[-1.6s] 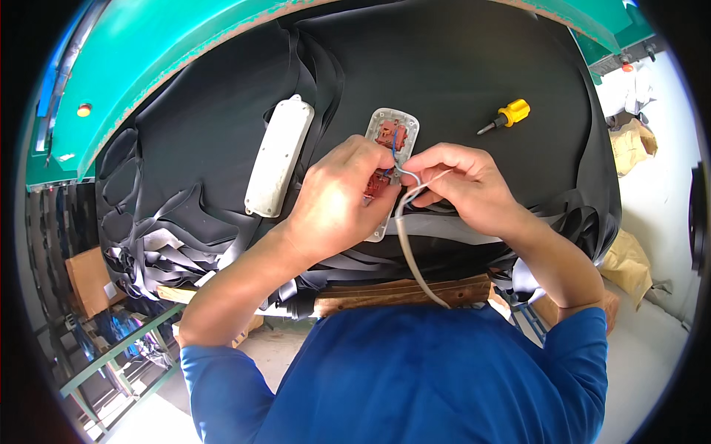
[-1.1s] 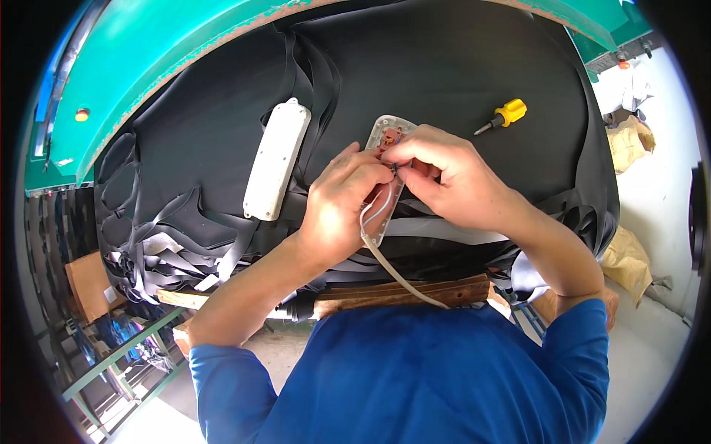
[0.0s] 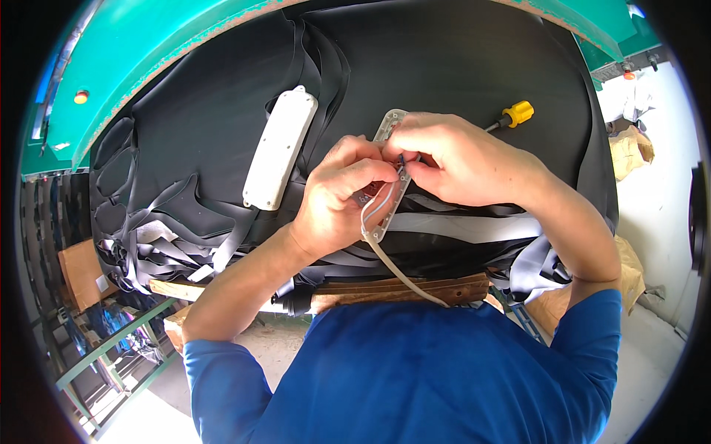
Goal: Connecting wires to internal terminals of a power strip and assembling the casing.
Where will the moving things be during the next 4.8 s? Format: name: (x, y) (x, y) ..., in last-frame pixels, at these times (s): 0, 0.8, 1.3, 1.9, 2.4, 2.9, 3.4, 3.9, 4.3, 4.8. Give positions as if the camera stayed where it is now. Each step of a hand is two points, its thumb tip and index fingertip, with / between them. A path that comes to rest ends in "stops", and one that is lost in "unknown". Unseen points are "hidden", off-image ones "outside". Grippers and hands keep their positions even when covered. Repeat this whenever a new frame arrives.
open power strip body with red terminals: (384, 178) (382, 171) (384, 175) (387, 175) (387, 176) (386, 177) (387, 168) (386, 156) stops
white power cable: (387, 262) (386, 265) (396, 252) (407, 249) (402, 249) (404, 251) (406, 249) (425, 242) stops
left hand: (395, 190)/(396, 181) (393, 203)/(403, 193) (387, 168)/(386, 163) (388, 158)/(389, 151) (387, 168)/(386, 161) (392, 163)/(391, 160) (397, 181)/(394, 168) (387, 189)/(405, 172) (389, 187)/(400, 175) (390, 186)/(400, 177)
right hand: (414, 163)/(407, 164) (410, 171)/(406, 168) (409, 168)/(413, 163) (416, 170)/(414, 169) (428, 161)/(416, 150) (424, 174)/(413, 169) (420, 169)/(411, 152) (409, 150)/(398, 145) (406, 144)/(401, 140) (413, 143)/(407, 139)

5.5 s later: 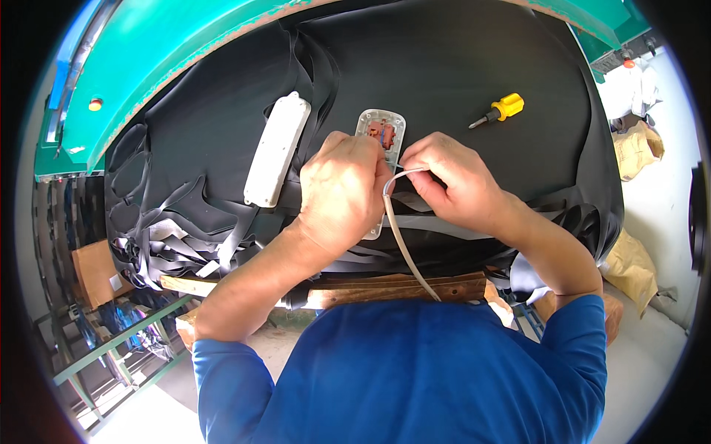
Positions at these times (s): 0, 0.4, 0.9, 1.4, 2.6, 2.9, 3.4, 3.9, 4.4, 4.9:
white power cable: (402, 245) (397, 248) (398, 246) (403, 244) (397, 249) (398, 251) (395, 252) (396, 254) (393, 257) (389, 263)
left hand: (379, 169)/(373, 167) (373, 158)/(371, 152) (387, 201)/(376, 174) (400, 195)/(380, 180) (379, 192)/(373, 176) (384, 180)/(375, 162) (374, 175)/(371, 162) (378, 188)/(378, 164) (375, 187)/(378, 167) (370, 196)/(383, 172)
right hand: (416, 172)/(413, 169) (407, 187)/(404, 186) (413, 173)/(393, 164) (401, 179)/(387, 163) (397, 167)/(403, 162) (411, 174)/(405, 165) (403, 169)/(409, 164) (403, 180)/(398, 173) (407, 194)/(395, 174) (405, 205)/(392, 176)

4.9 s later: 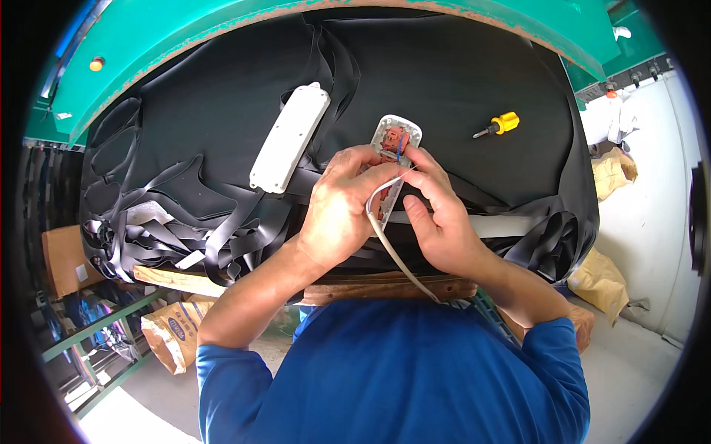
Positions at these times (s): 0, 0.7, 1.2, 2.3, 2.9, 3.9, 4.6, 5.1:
open power strip body with red terminals: (389, 174) (387, 175) (386, 176) (386, 174) (387, 166) (387, 142) (401, 150) (392, 156)
white power cable: (394, 256) (383, 273) (391, 265) (401, 258) (403, 252) (399, 251) (399, 252) (394, 255)
left hand: (377, 191)/(396, 168) (369, 205)/(391, 181) (387, 182)/(386, 172) (385, 187)/(384, 177) (382, 180)/(381, 174) (377, 160)/(380, 155) (387, 162)/(391, 157) (384, 168)/(388, 161)
right hand: (409, 202)/(401, 173) (409, 189)/(404, 166) (413, 197)/(402, 169) (416, 196)/(399, 173) (414, 191)/(400, 169) (542, 81)/(542, 75) (569, 5)/(568, 9) (572, 7)/(569, 8)

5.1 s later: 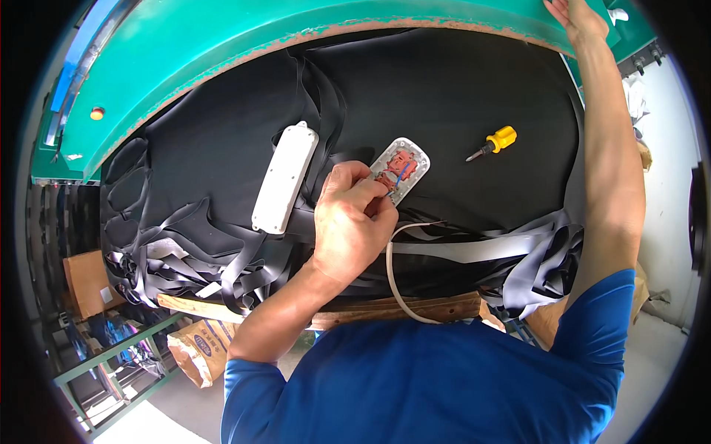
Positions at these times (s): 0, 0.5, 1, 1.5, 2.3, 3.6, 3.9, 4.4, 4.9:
open power strip body with red terminals: (387, 186) (388, 185) (391, 186) (396, 186) (395, 189) (399, 193) stops
white power cable: (392, 283) (393, 283) (394, 278) (401, 280) (398, 283) (396, 292) (406, 289) (413, 291) (418, 293)
piece of green tape: hidden (432, 187) (402, 204) (403, 205) (409, 210) (406, 218) (406, 213) (404, 211) hidden
left hand: (379, 199)/(382, 192) (385, 198)/(385, 188) (387, 203)/(386, 188) (388, 200)/(388, 191) (391, 205)/(388, 193) (395, 214)/(393, 201) (397, 219)/(398, 202) (397, 220)/(397, 205) (407, 222)/(403, 212)
right hand: outside (449, 181)/(443, 174) (417, 204)/(416, 205) (419, 200)/(415, 206) (420, 206)/(416, 202) (414, 211)/(415, 199) (415, 216)/(419, 201) (416, 211)/(421, 196) (418, 201)/(425, 189)

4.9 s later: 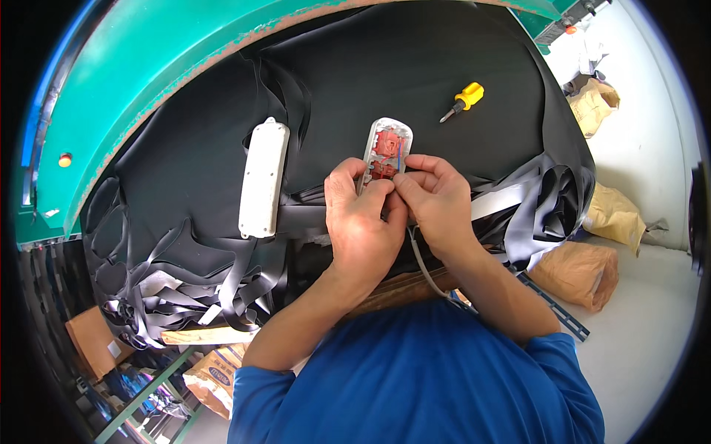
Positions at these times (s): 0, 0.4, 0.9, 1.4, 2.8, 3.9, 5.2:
open power strip body with red terminals: (382, 171) (380, 169) (375, 163) (380, 180) (393, 191) (395, 198) (383, 201)
yellow-handled screwdriver: (464, 100) (464, 100) (464, 100) (464, 100) (464, 100) (464, 100) (416, 252)
white power cable: (422, 265) (422, 263) (423, 257) (427, 263) (438, 269) (437, 270) hidden
piece of green tape: hidden hidden hidden (387, 170) (397, 180) (408, 185) (401, 185)
left hand: (393, 197)/(388, 187) (381, 187)/(381, 175) (371, 180)/(373, 170) (378, 183)/(378, 172) (385, 176)/(384, 176) (391, 180)/(392, 177) (381, 190)/(380, 182)
right hand: (400, 173)/(404, 161) (396, 170)/(406, 161) (389, 168)/(393, 161) (393, 180)/(394, 161) (407, 173)/(412, 148) (412, 178)/(413, 154) (397, 251)/(414, 239)

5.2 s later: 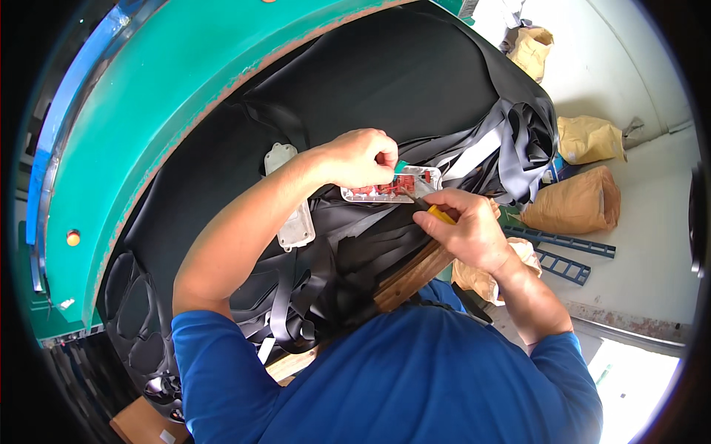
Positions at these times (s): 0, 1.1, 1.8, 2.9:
yellow-handled screwdriver: (434, 211) hidden (416, 215) (438, 213)
piece of green tape: (400, 166) (398, 165) (402, 167) (415, 175)
left hand: (385, 177)/(382, 172) (383, 173)/(380, 170) (385, 175)/(381, 179) (304, 199)/(280, 160)
right hand: (419, 216)/(428, 204) (413, 199)/(415, 189) (412, 217)/(417, 194) (418, 230)/(436, 184)

